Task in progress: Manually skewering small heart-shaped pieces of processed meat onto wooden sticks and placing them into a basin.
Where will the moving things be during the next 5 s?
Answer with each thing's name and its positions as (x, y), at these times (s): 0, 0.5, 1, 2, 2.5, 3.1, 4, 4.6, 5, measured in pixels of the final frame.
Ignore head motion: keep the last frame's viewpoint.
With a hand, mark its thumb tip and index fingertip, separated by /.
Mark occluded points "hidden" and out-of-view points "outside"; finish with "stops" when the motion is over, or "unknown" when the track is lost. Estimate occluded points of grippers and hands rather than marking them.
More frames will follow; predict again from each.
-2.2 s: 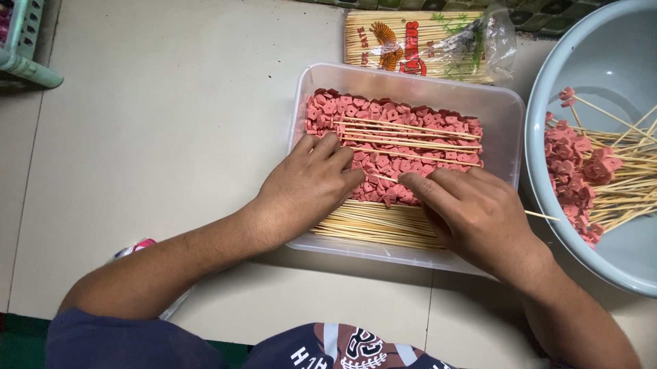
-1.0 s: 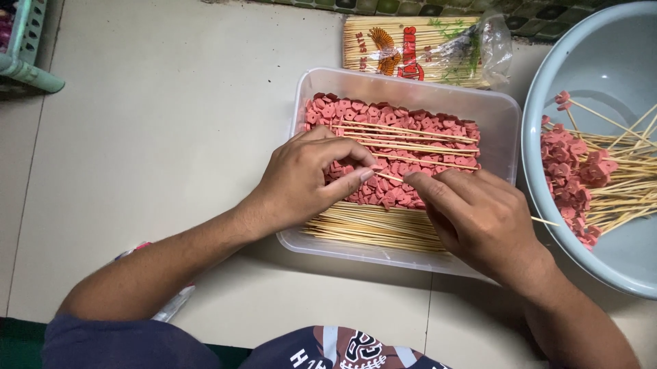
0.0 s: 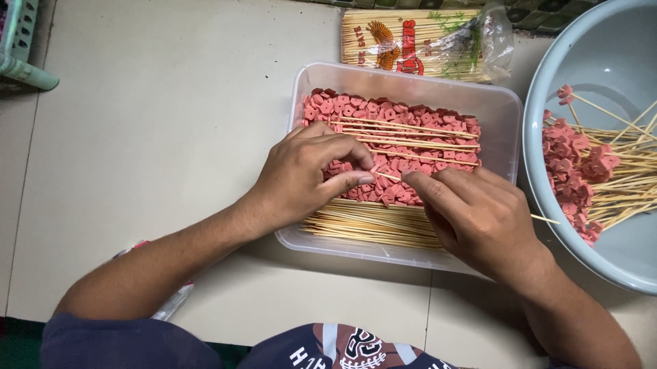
wooden skewer: (464, 197) (462, 200) (459, 201) (425, 147) (417, 145) hidden hidden hidden hidden
bunch of meat-tipped skewers: (406, 139) (406, 139) (406, 139) (406, 139) (402, 138) (400, 137) (400, 139) (415, 153) (457, 176)
small pink meat piece: (374, 170) (368, 177) (367, 179) (337, 136) (335, 134) hidden hidden hidden hidden
left hand: (368, 179)/(364, 168) (366, 185)/(360, 174) (365, 185)/(361, 175) (334, 138)/(330, 134) (323, 134)/(325, 130) (333, 132)/(336, 123) (361, 155)/(377, 120) (365, 158)/(370, 144) (395, 173)/(403, 162)
right hand: (425, 191)/(414, 173) (424, 200)/(409, 176) (421, 200)/(404, 177) (445, 163)/(440, 146) (439, 163)/(431, 141) (424, 163)/(414, 125) (426, 154)/(414, 131) (432, 160)/(426, 145) (474, 179)/(463, 163)

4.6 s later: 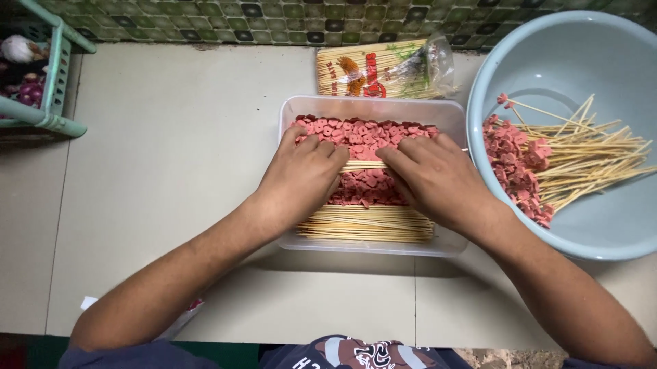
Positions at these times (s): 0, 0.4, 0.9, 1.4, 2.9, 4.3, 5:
bunch of meat-tipped skewers: (374, 165) (409, 181) (513, 189) (636, 187) (638, 152) (574, 188) (574, 188)
left hand: (333, 174)/(336, 161) (360, 185)/(366, 174) (453, 185)/(450, 175) (556, 187)/(561, 175) (588, 174)/(613, 147) (413, 224)/(422, 204) (360, 259)/(359, 238)
right hand: (391, 170)/(384, 156) (426, 182)/(415, 169) (531, 195)/(517, 168) (632, 195)/(625, 167) (624, 178)/(617, 155) (456, 230)/(446, 207) (404, 255)/(403, 243)

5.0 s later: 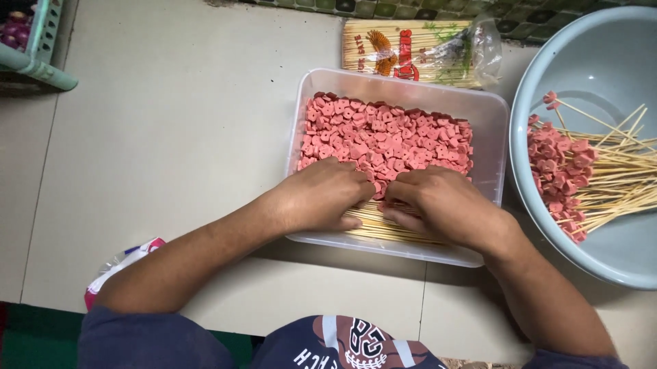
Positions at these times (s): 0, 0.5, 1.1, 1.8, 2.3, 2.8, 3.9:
pile of pink meat pieces: (385, 147) (385, 147) (362, 148) stops
left hand: (355, 223)/(354, 203) (353, 175)/(355, 157) (322, 152)/(323, 106) (318, 140)/(329, 101) (335, 128)/(327, 96) (327, 124)/(325, 105) (332, 134)/(325, 117)
right hand: (395, 215)/(394, 204) (387, 210)/(383, 201) (394, 155)/(385, 108) (392, 139)/(373, 108) (378, 137)/(357, 104) (378, 131)/(356, 117) (371, 118)/(349, 111)

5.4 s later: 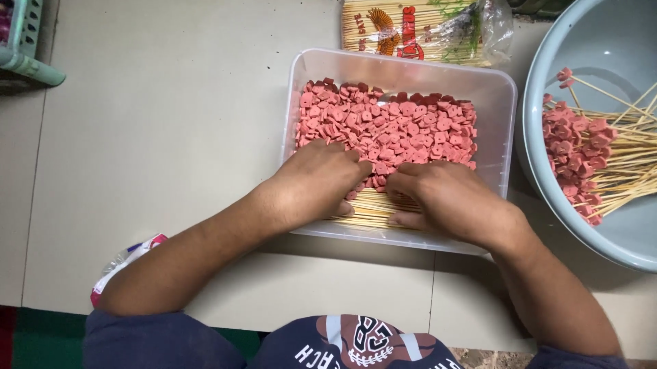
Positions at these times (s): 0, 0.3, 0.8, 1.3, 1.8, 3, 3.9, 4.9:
wooden skewer: hidden hidden hidden (403, 191) (420, 174) (443, 185) (455, 185) (456, 187)
left hand: (343, 211)/(351, 180) (348, 192)/(355, 171) (351, 182)/(359, 165) (345, 193)/(341, 174) (349, 158)/(339, 156) (361, 168)/(350, 166) (352, 177)/(355, 165) (357, 165)/(349, 165)
right hand: (404, 222)/(401, 198) (400, 211)/(400, 194) (402, 204)/(402, 197) (411, 198)/(420, 194) (441, 185)/(434, 174) (422, 190)/(411, 173) (447, 194)/(426, 166) (455, 196)/(433, 165)

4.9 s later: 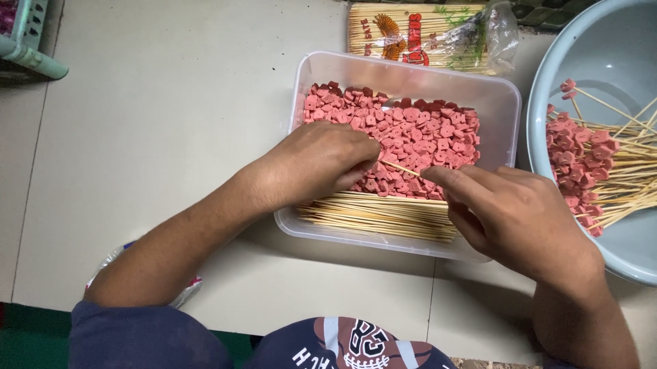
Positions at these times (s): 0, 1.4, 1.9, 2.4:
small pink meat piece: hidden (375, 176) (387, 164) (378, 164)
left hand: (361, 167)/(353, 166) (366, 190)/(374, 166) (360, 161)/(362, 141) (362, 166)/(360, 155)
right hand: (458, 200)/(437, 168) (442, 213)/(425, 183) (453, 194)/(434, 168) (445, 193)/(425, 169)

